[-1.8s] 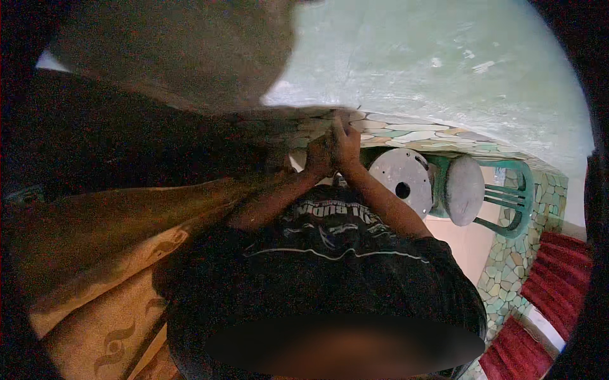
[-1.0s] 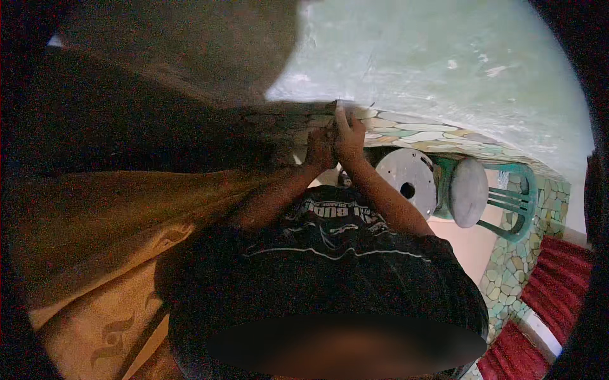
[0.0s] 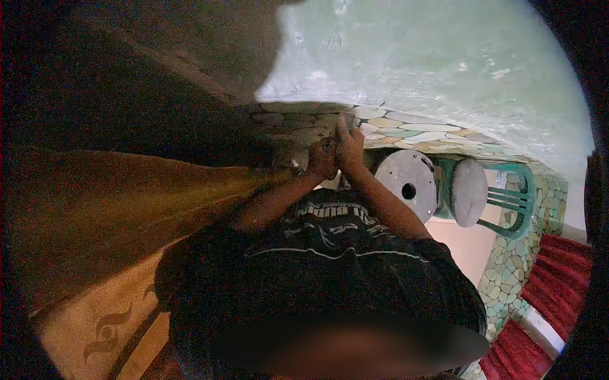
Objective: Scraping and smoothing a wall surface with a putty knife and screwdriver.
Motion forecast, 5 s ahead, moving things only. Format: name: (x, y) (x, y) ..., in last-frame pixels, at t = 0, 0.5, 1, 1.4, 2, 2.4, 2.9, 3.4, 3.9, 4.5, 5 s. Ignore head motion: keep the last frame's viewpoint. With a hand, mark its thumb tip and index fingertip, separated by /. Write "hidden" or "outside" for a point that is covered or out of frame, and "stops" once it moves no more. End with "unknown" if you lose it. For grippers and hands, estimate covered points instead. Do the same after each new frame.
left hand: (345, 150)/(339, 137) (343, 149)/(338, 131) (346, 143)/(345, 127) (347, 149)/(344, 132) (348, 149)/(346, 131) (350, 142)/(346, 132) (350, 147)/(344, 134) (347, 142)/(344, 132) (350, 142)/(347, 122) (355, 149)/(352, 132) (339, 152)/(336, 139)
right hand: (337, 123)/(339, 115) (340, 116)/(332, 124) (344, 109)/(340, 123) (342, 113)/(338, 119) (344, 113)/(338, 117) (344, 121)/(342, 120) (342, 116)/(339, 123) (345, 111)/(339, 116) (340, 120)/(345, 117) (350, 120)/(348, 120) (334, 120)/(329, 133)

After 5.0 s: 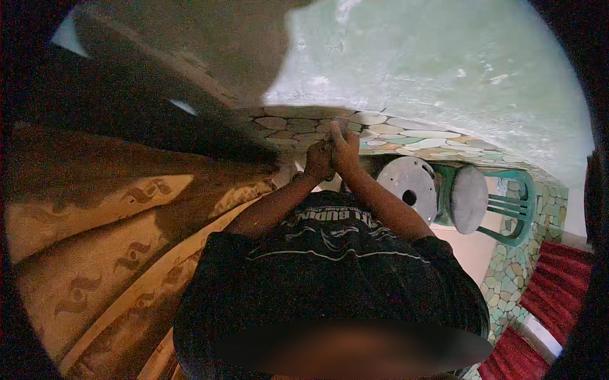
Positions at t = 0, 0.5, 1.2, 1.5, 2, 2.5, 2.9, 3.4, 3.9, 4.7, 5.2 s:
metal putty knife: (342, 127) (332, 129) (335, 122) (336, 119) (339, 129) (338, 114) (338, 110) (336, 119) (335, 121) stops
left hand: (339, 157)/(336, 144) (330, 157)/(328, 133) (332, 152)/(329, 139) (330, 154)/(329, 134) (336, 157)/(332, 136) (334, 148)/(332, 136) (334, 141)/(331, 125) (332, 148)/(330, 126) (334, 150)/(330, 135) (330, 150)/(326, 136) (328, 155)/(327, 139)
right hand: (333, 125)/(329, 138) (324, 125)/(320, 137) (326, 118)/(322, 128) (326, 119)/(324, 125) (327, 128)/(324, 127) (328, 118)/(327, 127) (332, 110)/(327, 122) (326, 116)/(323, 125) (323, 124)/(325, 125) (322, 118)/(319, 133) (322, 118)/(319, 128)

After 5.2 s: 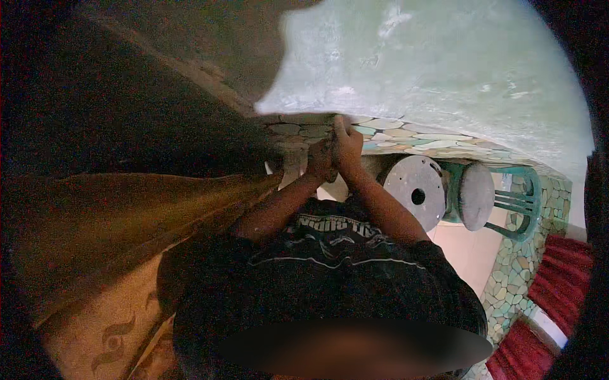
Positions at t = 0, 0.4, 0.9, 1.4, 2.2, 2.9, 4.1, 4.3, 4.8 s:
metal putty knife: (345, 123) (346, 109) (345, 128) (347, 125) (346, 131) (337, 125) (337, 123) (334, 111) (339, 117)
left hand: (342, 156)/(340, 140) (341, 147)/(338, 129) (337, 154)/(341, 136) (351, 167)/(343, 135) (346, 162)/(340, 139) (334, 156)/(331, 139) (332, 156)/(331, 145) (329, 147)/(325, 133) (332, 148)/(330, 134)
right hand: (337, 120)/(334, 130) (336, 112)/(334, 123) (344, 133)/(332, 139) (347, 132)/(336, 138) (344, 132)/(338, 144) (330, 124)/(322, 135) (328, 124)/(323, 131) (322, 116)/(319, 125) (332, 115)/(324, 129)

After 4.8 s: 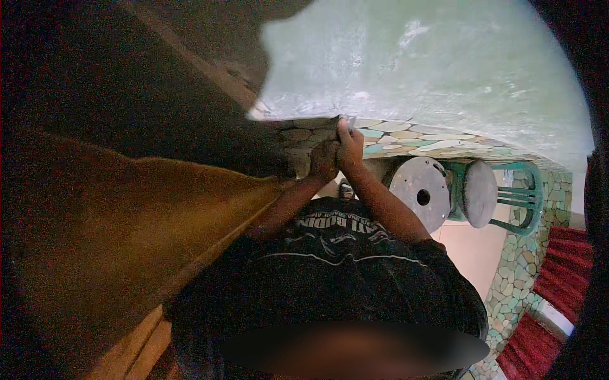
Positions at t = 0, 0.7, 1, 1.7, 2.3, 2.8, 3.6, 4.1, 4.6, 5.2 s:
metal putty knife: (348, 124) (349, 127) (352, 130) (356, 130) (362, 130) (357, 126) (333, 136) (332, 122) (332, 132) (331, 131)
left hand: (342, 154)/(340, 141) (345, 161)/(343, 144) (351, 163)/(345, 145) (354, 160)/(349, 144) (355, 153)/(352, 138) (353, 155)/(349, 138) (335, 165)/(331, 148) (331, 161)/(327, 146) (334, 165)/(329, 150) (332, 165)/(328, 144)
right hand: (343, 122)/(335, 136) (345, 126)/(336, 134) (348, 129)/(341, 135) (352, 125)/(344, 136) (358, 125)/(351, 135) (350, 124)/(344, 132) (325, 134)/(322, 138) (323, 125)/(318, 135) (323, 131)/(318, 140) (323, 131)/(318, 140)

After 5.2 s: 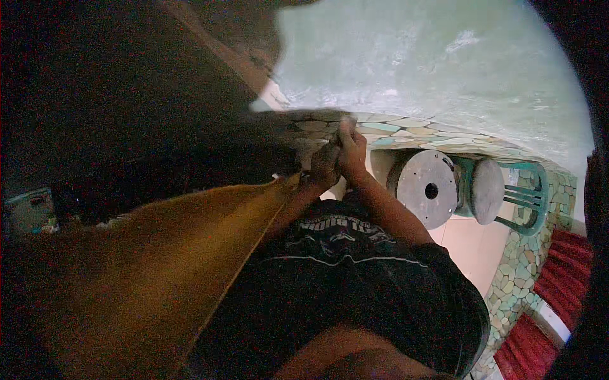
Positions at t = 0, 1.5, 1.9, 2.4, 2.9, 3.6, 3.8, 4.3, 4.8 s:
metal putty knife: (348, 125) (353, 129) (352, 117) (352, 125) (344, 132) (335, 128) (337, 129) (343, 122) (340, 119)
left hand: (348, 160)/(345, 139) (352, 157)/(348, 140) (349, 153)/(345, 141) (350, 154)/(347, 139) (341, 165)/(337, 147) (333, 154)/(332, 143) (341, 161)/(334, 137) (340, 158)/(336, 141) (340, 156)/(337, 135)
right hand: (341, 126)/(335, 135) (346, 126)/(341, 137) (349, 118)/(340, 129) (349, 122)/(343, 133) (335, 130)/(329, 140) (327, 127)/(322, 132) (328, 128)/(325, 134) (332, 124)/(326, 131) (332, 120)/(326, 128)

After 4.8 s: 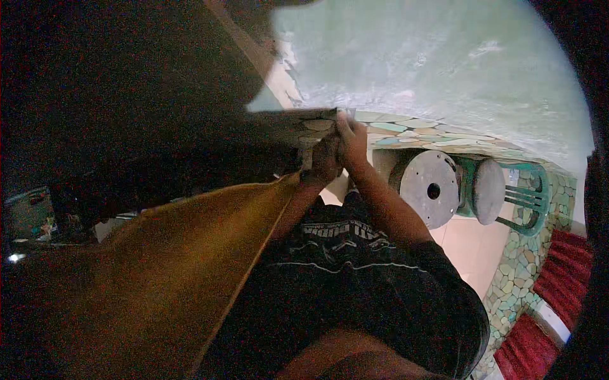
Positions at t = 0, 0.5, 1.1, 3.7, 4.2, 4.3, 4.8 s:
metal putty knife: (347, 117) (349, 119) (330, 133) (327, 119) (336, 115) (337, 121) (339, 122)
left hand: (346, 154)/(344, 133) (345, 149)/(340, 132) (323, 149)/(329, 141) unknown
right hand: (341, 118)/(334, 126) (336, 118)/(330, 128) (327, 131)/(316, 137) (322, 120)/(317, 128) (330, 117)/(325, 128) (330, 121)/(326, 133) (331, 124)/(326, 134)

